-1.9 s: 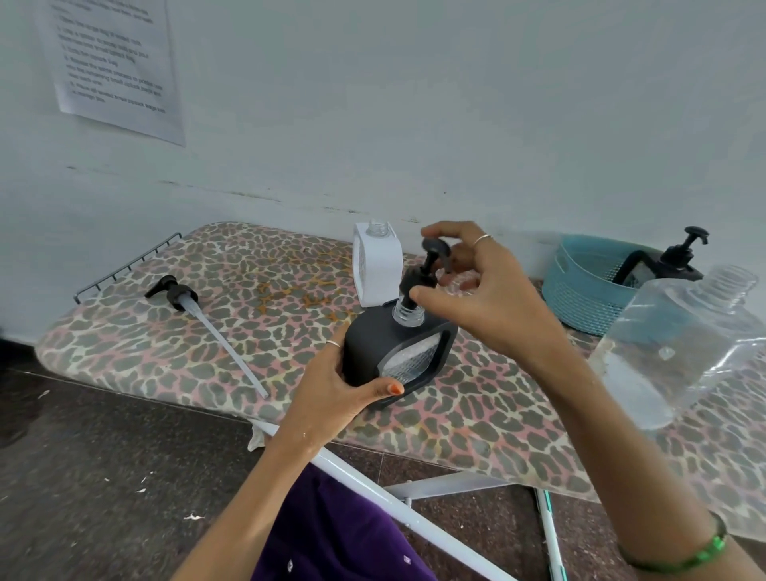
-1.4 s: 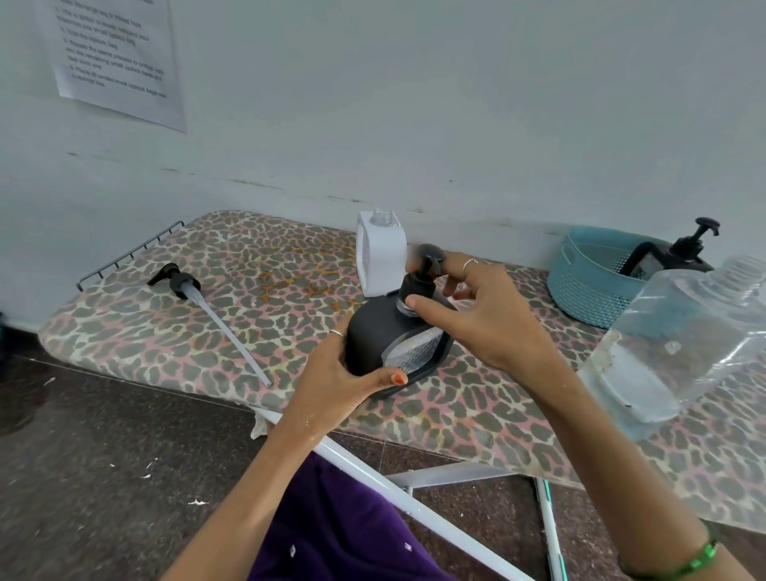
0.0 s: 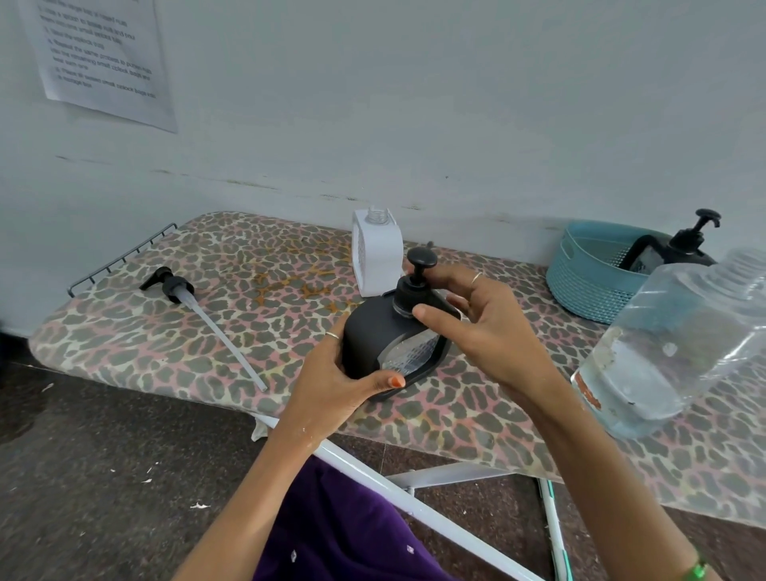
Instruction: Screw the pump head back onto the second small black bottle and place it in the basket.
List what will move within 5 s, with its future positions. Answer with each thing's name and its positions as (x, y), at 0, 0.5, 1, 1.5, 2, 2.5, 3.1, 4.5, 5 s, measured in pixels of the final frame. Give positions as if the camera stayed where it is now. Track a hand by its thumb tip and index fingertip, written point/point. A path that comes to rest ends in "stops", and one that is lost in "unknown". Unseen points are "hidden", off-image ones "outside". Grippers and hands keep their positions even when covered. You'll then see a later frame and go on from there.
black pump head: (412, 291) (412, 292) (411, 294) (410, 293) (414, 292) (412, 291) (411, 290) (480, 196) outside
small black bottle: (396, 344) (397, 344) (397, 344) (396, 342) (395, 342) (397, 343) (393, 344) (470, 262) (700, 141)
left hand: (414, 379)/(386, 317) (415, 378)/(384, 315) (417, 382)/(386, 320) (414, 380)/(387, 318) (413, 378)/(386, 316) (413, 377)/(386, 317) (413, 377)/(384, 314) (436, 386)/(402, 332) (463, 382)/(425, 347)
right hand: (413, 311)/(408, 275) (420, 306)/(406, 267) (422, 299)/(407, 262) (405, 302)/(407, 262) (391, 307)/(417, 285) (408, 311)/(400, 273) (391, 302)/(402, 266) (480, 254)/(478, 191) (714, 127)/(754, 103)

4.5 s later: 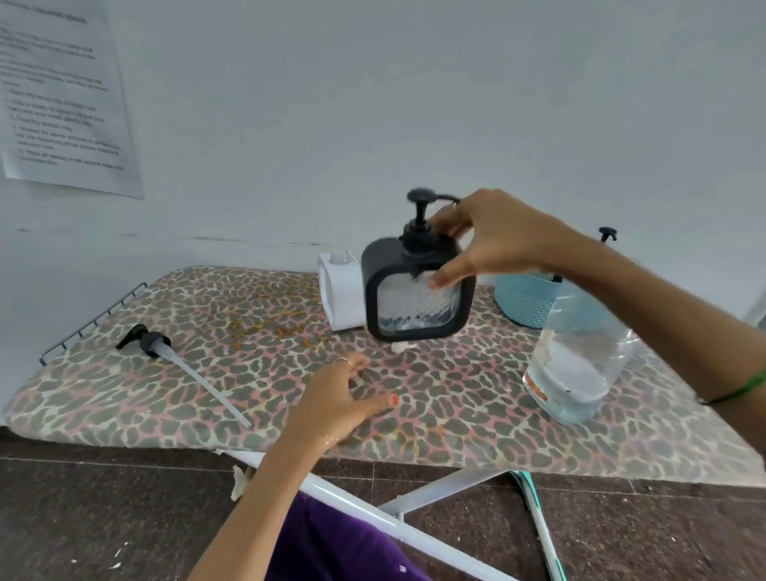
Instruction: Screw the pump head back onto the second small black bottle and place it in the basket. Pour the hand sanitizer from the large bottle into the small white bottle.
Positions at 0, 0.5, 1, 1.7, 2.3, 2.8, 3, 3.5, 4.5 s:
black pump head: (418, 235) (610, 127) (569, 216) (561, 248) stops
small black bottle: (418, 289) (578, 179) (556, 251) (545, 268) (548, 268) stops
large clear sanitizer bottle: (583, 347) (583, 347) (583, 347) (583, 347) (583, 347) (583, 347) (589, 344) (540, 335) (472, 337)
left hand: (405, 400)/(371, 357) (429, 395)/(393, 369) (428, 401)/(398, 375) (434, 401)/(401, 376) (432, 399)/(398, 373) (430, 400)/(396, 372) (433, 402)/(390, 375) (429, 399)/(380, 371) (349, 294)/(317, 268)
right hand: (423, 281)/(416, 231) (583, 170)/(608, 151) (555, 244)/(581, 239) (546, 265)/(578, 254) (546, 263)/(588, 242) (654, 271)/(607, 283) (629, 344)/(589, 303) (524, 334)/(531, 303) (453, 344)/(466, 307)

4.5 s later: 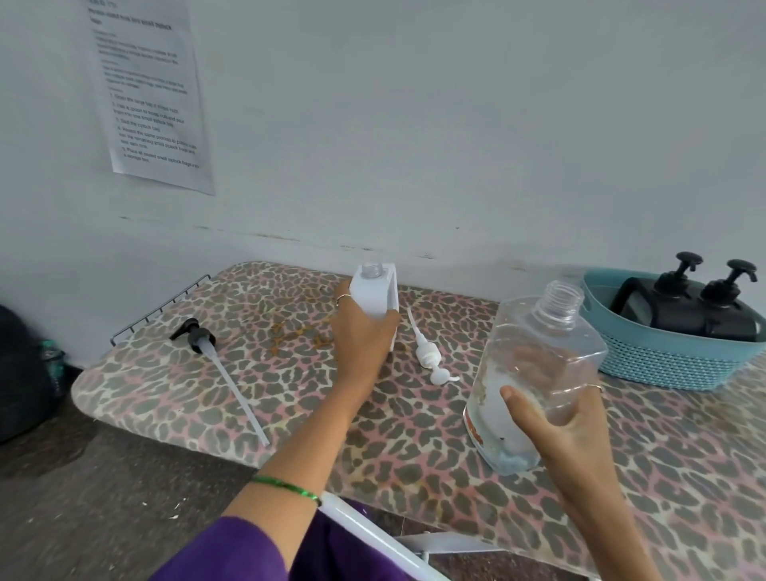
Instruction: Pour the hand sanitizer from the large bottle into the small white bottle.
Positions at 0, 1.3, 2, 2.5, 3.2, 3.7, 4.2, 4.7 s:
large clear sanitizer bottle: (530, 383) (478, 320) (472, 308) (475, 303) (482, 297) (487, 292) (495, 286) (498, 282)
small white bottle: (373, 302) (355, 382) stops
left hand: (392, 311)/(362, 278) (359, 402)/(335, 353) (354, 402)/(341, 352) stops
right hand: (500, 398)/(527, 348) (455, 364)/(462, 281) (464, 338)/(442, 269) (463, 334)/(439, 265) (467, 327)/(439, 260) (474, 322)/(442, 255) (480, 312)/(449, 249) (482, 313)/(450, 244)

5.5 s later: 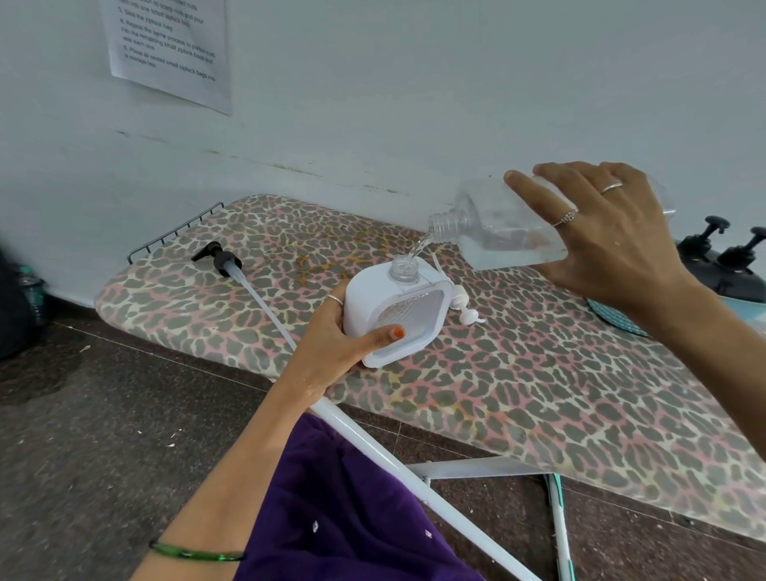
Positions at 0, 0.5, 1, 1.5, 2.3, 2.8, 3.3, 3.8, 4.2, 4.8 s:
large clear sanitizer bottle: (547, 220) (549, 219) (553, 219) (556, 216) (556, 215) (557, 212) (556, 211) (558, 208) (557, 208) (551, 207)
left hand: (402, 331)/(385, 282) (411, 334)/(383, 283) (399, 316)/(384, 281) (396, 307)/(387, 281) stops
right hand: (531, 249)/(519, 171) (538, 245)/(519, 168) (541, 248)/(524, 167) (542, 246)/(525, 164) (547, 236)/(524, 162) (539, 241)/(524, 160) (543, 243)/(524, 160) (535, 241)/(522, 158) (536, 242)/(522, 155) (525, 236)/(512, 159)

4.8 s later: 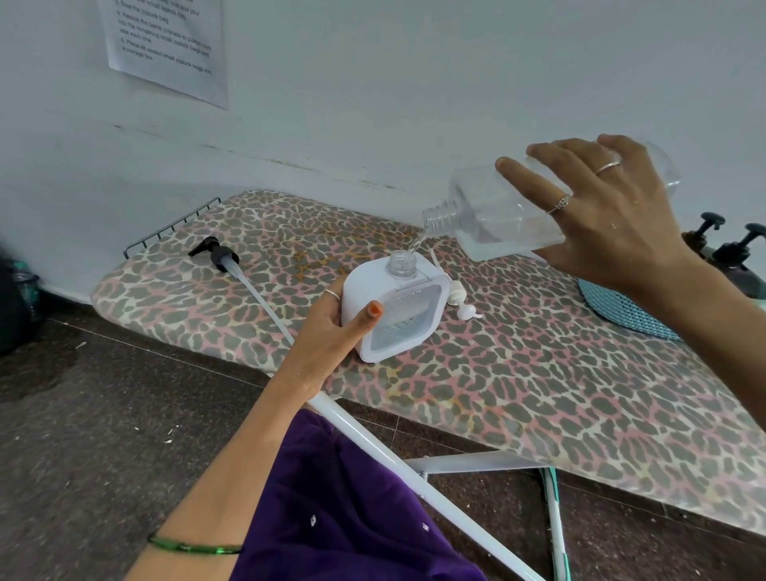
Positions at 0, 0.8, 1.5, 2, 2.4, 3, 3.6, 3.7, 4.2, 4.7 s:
large clear sanitizer bottle: (548, 202) (545, 197) (543, 187) (539, 181) (533, 171) (530, 161) (524, 153) (523, 151) (521, 139) (518, 128)
right hand: (522, 231)/(510, 154) (530, 219)/(503, 151) (528, 205)/(496, 145) (529, 206)/(482, 148) (525, 191)/(475, 144) (520, 184)/(468, 143) (518, 163)/(458, 136) (520, 165)/(459, 134) (517, 154)/(452, 127) (515, 133)/(452, 125)

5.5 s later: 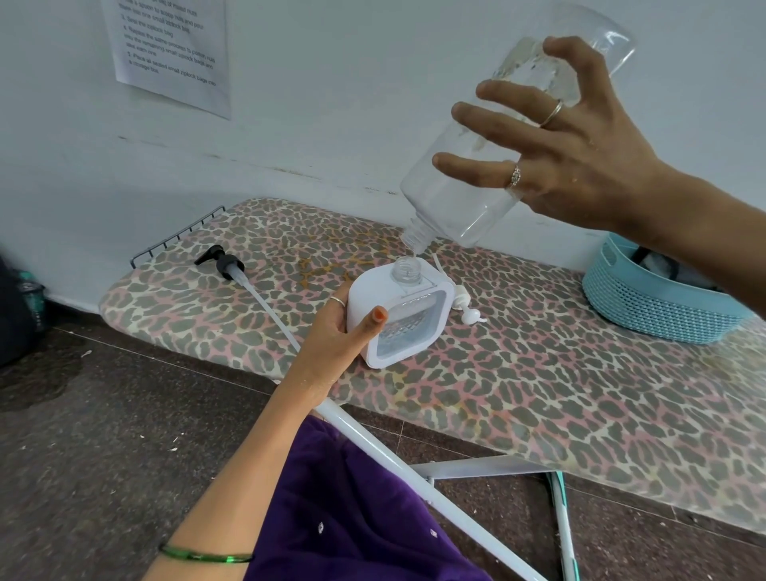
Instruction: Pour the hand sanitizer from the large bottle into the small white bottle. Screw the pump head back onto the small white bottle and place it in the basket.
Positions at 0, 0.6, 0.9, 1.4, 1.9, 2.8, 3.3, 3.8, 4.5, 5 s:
large clear sanitizer bottle: (515, 131) (511, 143) (512, 181) (589, 258) (620, 278) (630, 266) stops
white pump head: (461, 298) (461, 298) (461, 298) (461, 298) (461, 298) (461, 298) (455, 283) (549, 146) (423, 224) (412, 260)
right hand: (514, 128)/(449, 132) (505, 151)/(447, 145) (514, 192)/(460, 157) (552, 266)/(599, 226) (575, 274)/(616, 261) (500, 294)/(493, 257) (463, 288)/(448, 270) (532, 158)/(526, 142) (414, 238)/(413, 214) (403, 267)/(403, 249)

